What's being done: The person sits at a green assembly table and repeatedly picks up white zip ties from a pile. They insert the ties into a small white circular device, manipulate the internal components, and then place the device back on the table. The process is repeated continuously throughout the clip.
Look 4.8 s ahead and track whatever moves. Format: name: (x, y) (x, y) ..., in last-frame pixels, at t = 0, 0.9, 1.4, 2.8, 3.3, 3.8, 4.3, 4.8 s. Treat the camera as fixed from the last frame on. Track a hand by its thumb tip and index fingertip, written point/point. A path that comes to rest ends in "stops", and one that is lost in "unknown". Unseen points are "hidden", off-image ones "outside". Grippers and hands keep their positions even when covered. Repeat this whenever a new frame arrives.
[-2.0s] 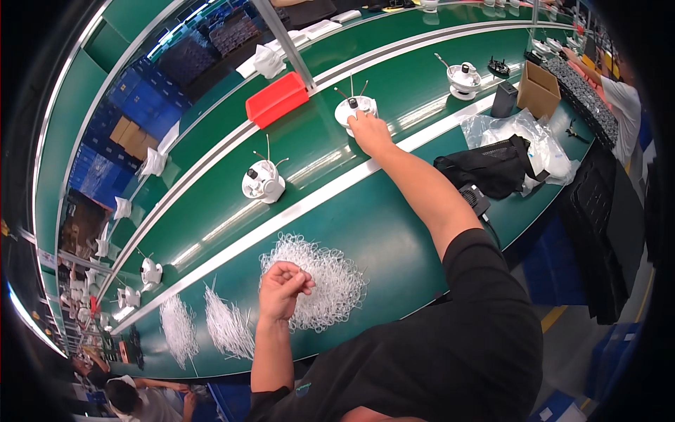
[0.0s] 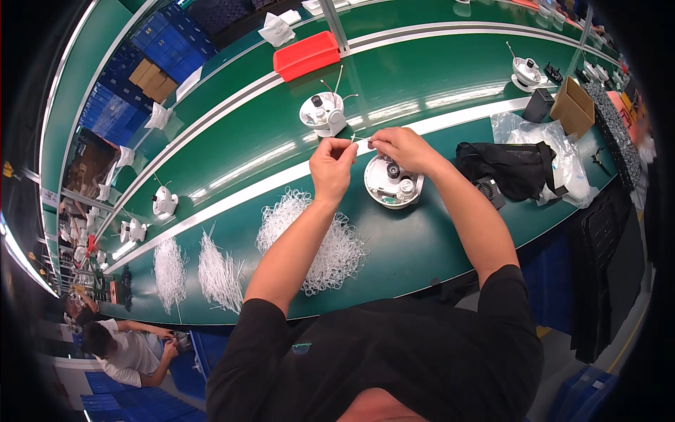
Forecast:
white circular device: (393, 181) (398, 181) (410, 181) (400, 179) (417, 177) (416, 99) stops
white circular device: (323, 114) (323, 114) (323, 114) (323, 114) (404, 92) (342, 119) (352, 158) (379, 188)
white zip tie: (353, 140) (384, 153) (381, 157) (384, 157) hidden hidden hidden hidden
left hand: (355, 145)/(350, 146) (378, 160)/(377, 154) (379, 166)/(375, 164) (379, 149)/(374, 148) (391, 92)/(395, 97) (330, 129)/(335, 125) (339, 169)/(338, 163) (367, 191)/(366, 187)
right hand: (376, 145)/(374, 146) (386, 139)/(384, 144) (388, 166)/(387, 157) (401, 167)/(399, 154) (418, 171)/(420, 171) (435, 93)/(438, 103) (389, 143)/(387, 148) (404, 152)/(404, 146)

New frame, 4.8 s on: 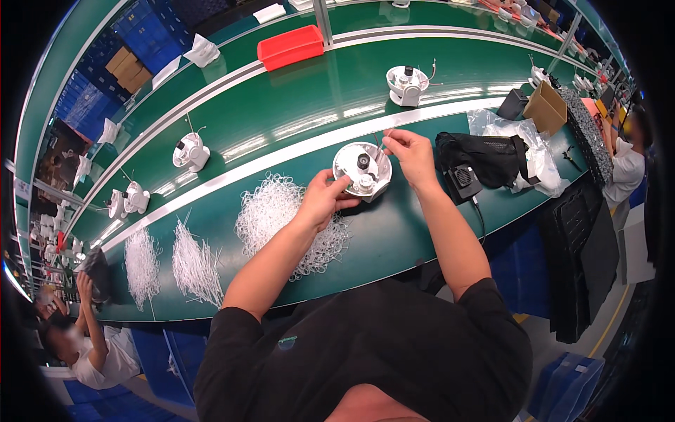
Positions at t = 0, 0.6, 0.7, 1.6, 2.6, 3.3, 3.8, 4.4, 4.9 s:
white circular device: (362, 170) (370, 184) (368, 182) (367, 181) (371, 181) (369, 181) (368, 183) (366, 125) (376, 81)
white circular device: (191, 152) (191, 152) (191, 152) (191, 152) (191, 152) (191, 152) (191, 152) (191, 152) (275, 103)
white zip tie: hidden hidden hidden (325, 178) (354, 148) (359, 163) (358, 159) hidden hidden
left hand: (347, 175)/(345, 172) (347, 182)/(346, 187) (326, 173)/(322, 175) (323, 185)/(320, 181) (351, 154)/(350, 151) (356, 167)/(355, 163) (352, 164)/(347, 162) (260, 117)/(261, 124) (267, 116)/(268, 115)
right hand: (383, 138)/(383, 133) (376, 147)/(375, 144) (376, 143)/(372, 143) (369, 148)/(364, 146) (362, 151)/(358, 150) (383, 137)/(375, 142) (370, 165)/(370, 160) (386, 112)/(384, 110) (395, 76)/(404, 81)

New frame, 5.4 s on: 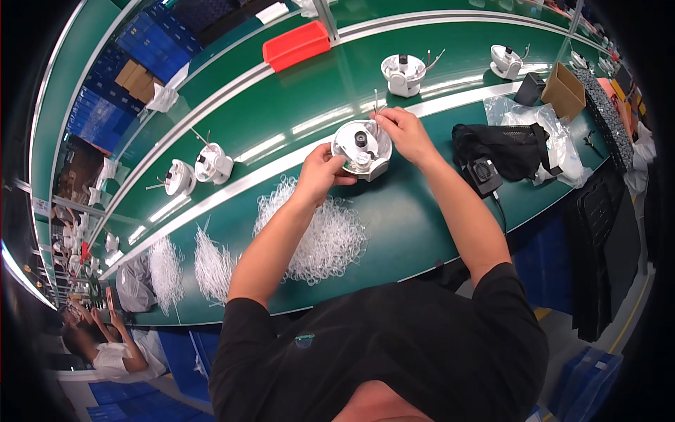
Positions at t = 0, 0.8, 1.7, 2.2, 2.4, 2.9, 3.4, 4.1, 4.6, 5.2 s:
white circular device: (362, 149) (374, 177) (384, 170) (393, 165) (394, 165) (387, 165) (384, 167) (374, 175) (382, 80) (401, 77)
white circular device: (213, 164) (213, 164) (213, 164) (213, 164) (213, 164) (213, 164) (213, 164) (213, 164) (299, 113) (351, 124)
white zip tie: hidden (346, 200) (340, 144) (362, 139) (366, 140) (367, 143) (369, 154) (369, 151) hidden hidden
left hand: (343, 158)/(346, 146) (342, 200)/(338, 195) (333, 140)/(336, 139) (353, 136)/(358, 134) (361, 140)/(362, 140) (363, 146)/(360, 147) (365, 157)/(363, 154) (362, 153)/(355, 153) (287, 122)/(290, 128) (334, 137)/(337, 129)
right hand: (377, 118)/(374, 117) (396, 132)/(387, 131) (377, 144)/(372, 143) (373, 143)/(368, 141) (374, 142)/(370, 140) (375, 143)/(367, 137) (382, 135)/(380, 140) (387, 160)/(383, 150) (401, 81)/(405, 76) (370, 107)/(369, 108)

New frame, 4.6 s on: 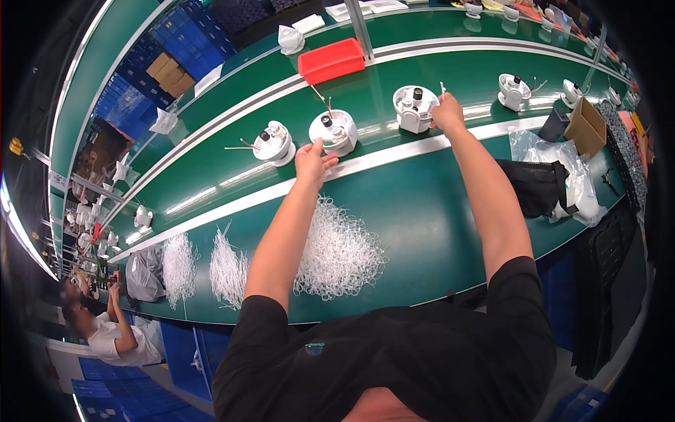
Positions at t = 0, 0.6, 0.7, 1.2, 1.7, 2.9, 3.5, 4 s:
white circular device: (416, 109) (526, 102) stops
white circular device: (333, 133) (386, 155) (393, 173) (395, 212) (399, 209) (413, 202) stops
white zip tie: hidden hidden hidden hidden (362, 220) (395, 167) (396, 179) (397, 175)
left hand: (318, 138)/(321, 144) (364, 159)/(367, 151) (373, 172)/(376, 164) (362, 192)/(356, 192) (358, 224)/(359, 218) (393, 171)/(390, 168) (393, 183)/(389, 180) (390, 179)/(385, 179)
right hand: (433, 108)/(436, 104) (401, 133)/(400, 133) (402, 141)/(401, 138) (417, 159)/(411, 159) (416, 160)/(410, 159) (401, 166)/(396, 162) (419, 157)/(412, 163) (410, 186)/(410, 179)

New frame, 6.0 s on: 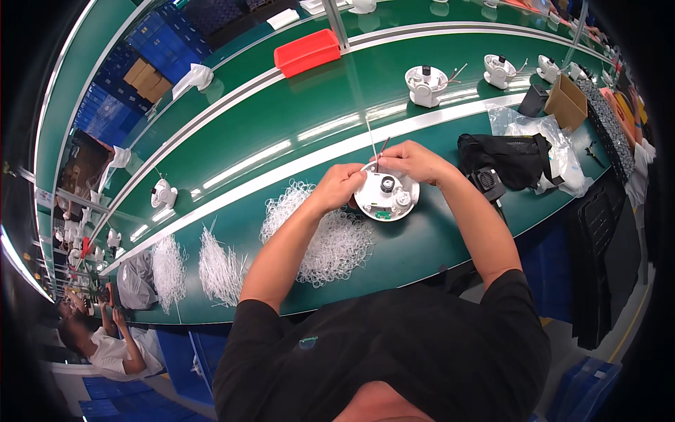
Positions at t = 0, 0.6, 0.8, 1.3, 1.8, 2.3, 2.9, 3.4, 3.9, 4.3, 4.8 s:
white circular device: (386, 191) (390, 201) (384, 201) (382, 196) (383, 195) (389, 193) (392, 193) (393, 190) (394, 190) (395, 190) (372, 132)
white zip tie: hidden hidden hidden hidden (339, 192) (352, 155) (368, 159) (377, 175) (373, 173) (369, 177) hidden
left hand: (364, 174)/(368, 183) (373, 185)/(376, 196) (371, 185)/(376, 194) (335, 189)/(332, 184) (335, 196)/(333, 189) (351, 159)/(346, 155) (367, 164)/(364, 158) (373, 179)/(369, 176) (372, 182)/(365, 181) (366, 179)/(357, 177) (348, 138)/(351, 141)
right hand: (379, 163)/(373, 166) (380, 152)/(373, 160) (377, 158)/(373, 168) (385, 154)/(373, 155) (380, 160)/(374, 162) (372, 161)/(371, 165) (374, 161)/(370, 163) (382, 148)/(378, 155) (383, 182)/(381, 175) (390, 174)/(389, 170) (408, 139)/(407, 140)

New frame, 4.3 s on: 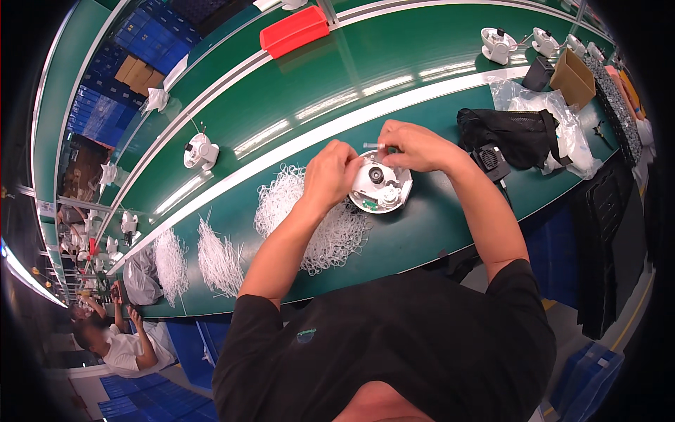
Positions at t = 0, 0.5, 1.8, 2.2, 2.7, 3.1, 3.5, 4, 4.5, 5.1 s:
white circular device: (380, 181) (357, 112) (349, 63) stops
white circular device: (200, 152) (200, 152) (200, 152) (200, 152) (235, 123) (318, 119) (381, 157) (382, 165) (380, 159) (379, 160)
white zip tie: hidden hidden (347, 183) (281, 142) hidden hidden hidden hidden (354, 126) (368, 124)
left hand: (359, 160)/(350, 158) (338, 117)/(343, 119) (342, 178)/(332, 180) (271, 137)/(273, 139) (228, 130)/(234, 135) (306, 130)/(310, 129) (355, 154)/(357, 153) (363, 166)/(364, 170) (348, 126)/(346, 118) (364, 127)/(361, 124)
right hand: (384, 155)/(383, 150) (404, 115)/(403, 115) (397, 123)/(398, 121) (400, 124)/(400, 125) (392, 126)/(390, 123) (362, 122)/(361, 112) (387, 118)/(383, 116) (390, 113)/(381, 117) (376, 125)/(372, 121) (375, 127)/(371, 123)

